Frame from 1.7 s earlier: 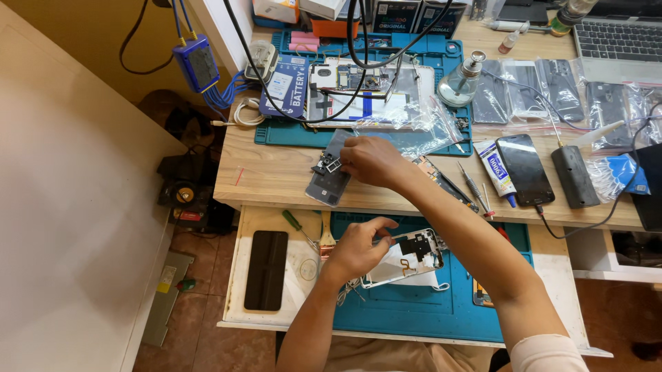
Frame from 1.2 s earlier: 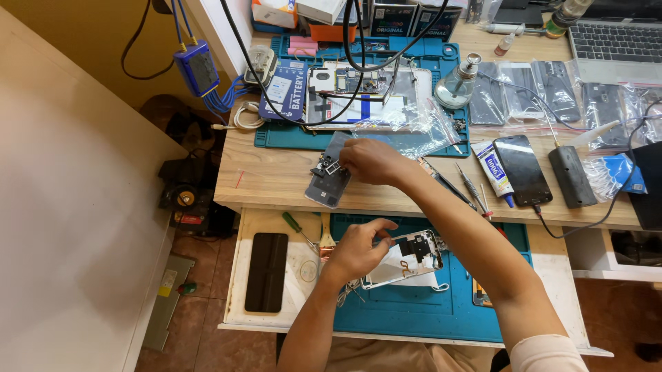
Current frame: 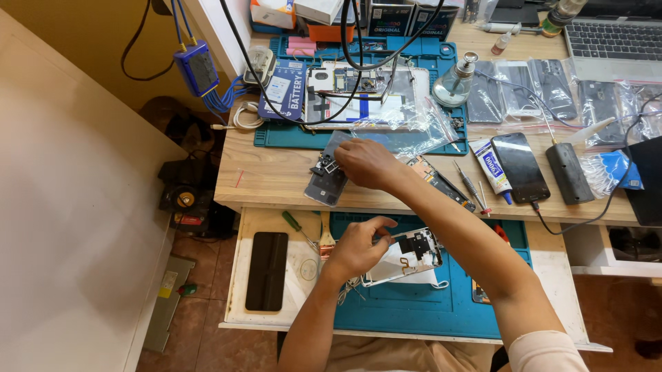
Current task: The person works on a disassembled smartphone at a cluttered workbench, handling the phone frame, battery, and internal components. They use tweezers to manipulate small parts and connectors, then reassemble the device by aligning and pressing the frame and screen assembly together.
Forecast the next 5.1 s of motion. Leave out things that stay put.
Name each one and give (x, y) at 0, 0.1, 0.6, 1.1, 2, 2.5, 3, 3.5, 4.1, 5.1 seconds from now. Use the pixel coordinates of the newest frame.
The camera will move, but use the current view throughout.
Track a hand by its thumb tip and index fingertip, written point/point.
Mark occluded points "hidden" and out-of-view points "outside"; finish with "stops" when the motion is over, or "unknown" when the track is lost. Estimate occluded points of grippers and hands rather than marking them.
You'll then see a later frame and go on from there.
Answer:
white phone mid-frame: (401, 257) (401, 257) (400, 257) (399, 253) (415, 260) stops
left hand: (388, 243)/(398, 230) (388, 243)/(398, 230) (388, 244)/(398, 230) (384, 240)/(392, 227) (404, 238)/(411, 234) (406, 234)/(410, 240) (410, 236)/(413, 241) (405, 243)/(410, 237) stops
right hand: (345, 173)/(346, 169) (347, 173)/(347, 170) (344, 173)/(345, 177) (353, 174)/(356, 170) (425, 238)/(428, 237) (417, 239)/(418, 238) (417, 238)/(418, 237) (432, 240)/(435, 240) stops

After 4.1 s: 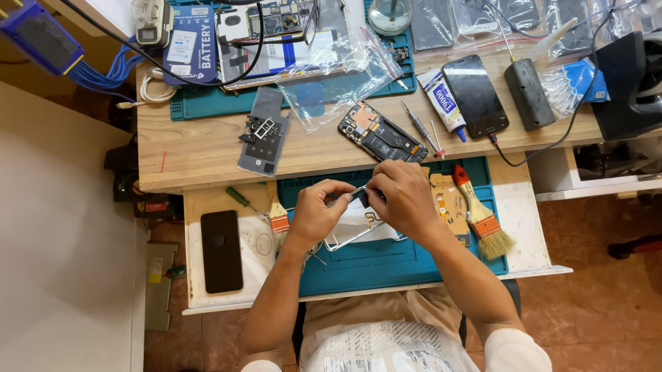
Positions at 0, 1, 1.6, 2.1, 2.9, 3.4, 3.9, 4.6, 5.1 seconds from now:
left hand: (350, 201)/(357, 193) (346, 201)/(355, 193) (346, 201)/(353, 193) (348, 200)/(356, 193) (347, 200)/(356, 194) (351, 207)/(360, 202) (348, 208)/(356, 201) (315, 181)/(345, 182) (373, 208)/(376, 198)
right hand: (371, 193)/(372, 193) (372, 192)/(374, 193) (372, 191)/(371, 191) (370, 188)/(370, 190) (367, 191)/(370, 192) (374, 196)/(374, 195) (384, 188)/(379, 179) (406, 188)/(398, 180) (399, 196)/(391, 188)

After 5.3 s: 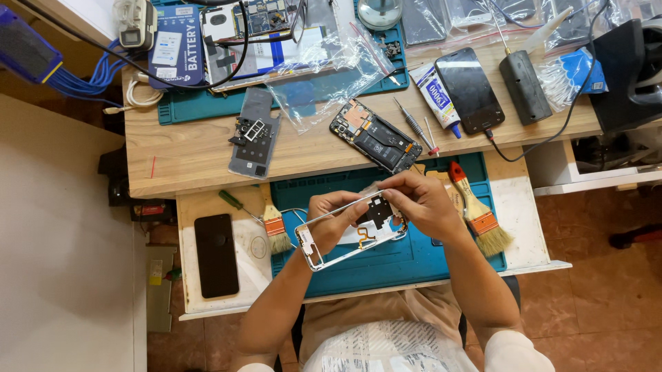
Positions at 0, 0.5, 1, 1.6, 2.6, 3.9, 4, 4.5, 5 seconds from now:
white phone mid-frame: (351, 229) (349, 236) (355, 244) (356, 239) (352, 244) (353, 249) (353, 248) (356, 248) (353, 241)
left hand: (367, 212)/(369, 206) (363, 218)/(369, 215) (370, 222)/(380, 220) (367, 222)/(381, 222) (368, 226)/(380, 228) (372, 232)/(382, 232) (372, 232)/(382, 232) (371, 230)/(381, 231) (366, 221)/(374, 219)
right hand: (388, 200)/(379, 192) (387, 203)/(378, 195) (376, 214)/(373, 214) (375, 218)/(382, 218) (376, 222)/(380, 223) (379, 224)/(381, 228) (378, 224)/(380, 226) (387, 226)/(391, 217) outside

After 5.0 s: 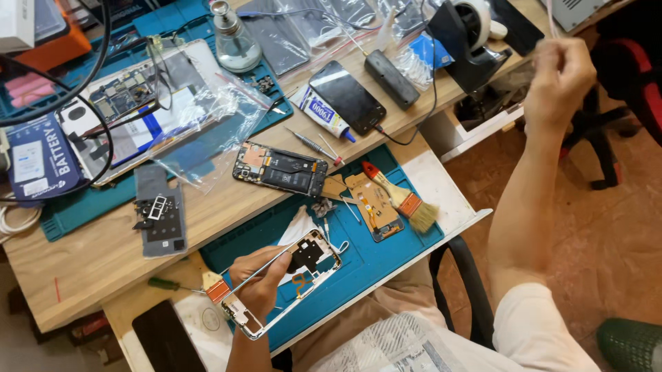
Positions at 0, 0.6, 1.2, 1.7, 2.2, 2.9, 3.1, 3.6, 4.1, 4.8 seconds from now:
white phone mid-frame: (281, 284) (280, 283) (278, 285) (284, 294) (293, 303) (295, 301) (298, 300) stops
left hand: (286, 259)/(294, 253) (287, 260)/(293, 254) (286, 261)/(292, 253) (293, 271)/(300, 264) (308, 283)/(315, 274) (311, 279)/(319, 281) (314, 278)/(322, 280) (315, 280)/(325, 279) stops
right hand: (553, 50)/(540, 57) (487, 50)/(492, 54) (493, 74)/(496, 74) (491, 73)/(498, 74) (366, 200)/(364, 201) (317, 270)/(280, 254) (314, 268)/(287, 263) (315, 268)/(286, 262) (315, 267)/(283, 256) (316, 270)/(286, 251)

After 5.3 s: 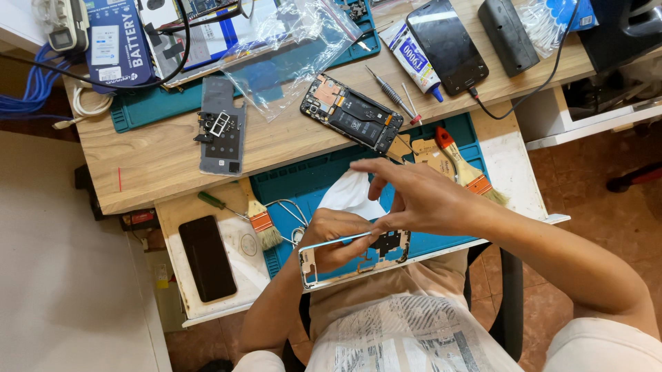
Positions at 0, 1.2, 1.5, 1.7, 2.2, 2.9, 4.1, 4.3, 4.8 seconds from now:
white phone mid-frame: (354, 256) (351, 252) (352, 253) (354, 253) (356, 255) (357, 256) (355, 253) (356, 252) (361, 243)
left hand: (373, 241)/(384, 241) (371, 238)/(382, 235) (373, 239)/(384, 238) (374, 238)/(385, 239) (372, 235)/(383, 239) (374, 233)/(374, 250) (378, 234)/(371, 234) (377, 235)/(370, 235) (355, 226)/(377, 220)
right hand: (379, 232)/(355, 173) (385, 240)/(378, 237) (382, 243)/(377, 240) (381, 242)/(377, 239) (384, 235)/(377, 240) (384, 231)/(378, 242) (387, 231)/(382, 227) (387, 227)/(379, 221) (395, 216)/(391, 195)

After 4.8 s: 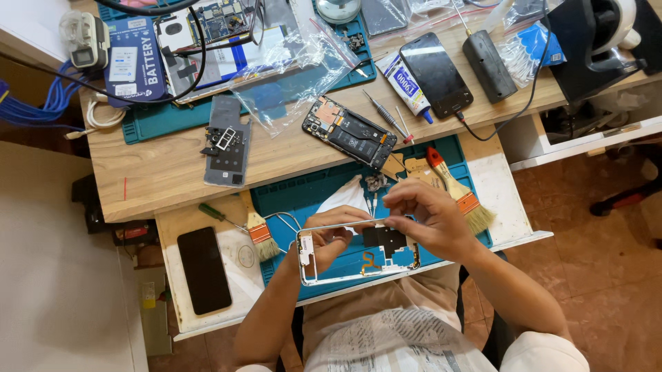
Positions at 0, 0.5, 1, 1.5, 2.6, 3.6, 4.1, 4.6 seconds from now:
white phone mid-frame: (358, 250) (368, 220) (364, 188) (350, 175) (339, 184) (342, 173) stops
left hand: (352, 235)/(373, 229) (326, 211)/(342, 207) (312, 200)/(329, 192) (308, 214)/(313, 194) (336, 217)/(338, 211) (335, 210)/(334, 201) (306, 207)/(310, 173) (304, 205)/(320, 185)
right hand: (390, 224)/(386, 205) (403, 192)/(400, 166) (346, 254)/(344, 185) (354, 216)/(350, 207) (349, 224)/(359, 228) (354, 218)/(387, 163) (360, 216)/(390, 164) (357, 215)/(383, 164)

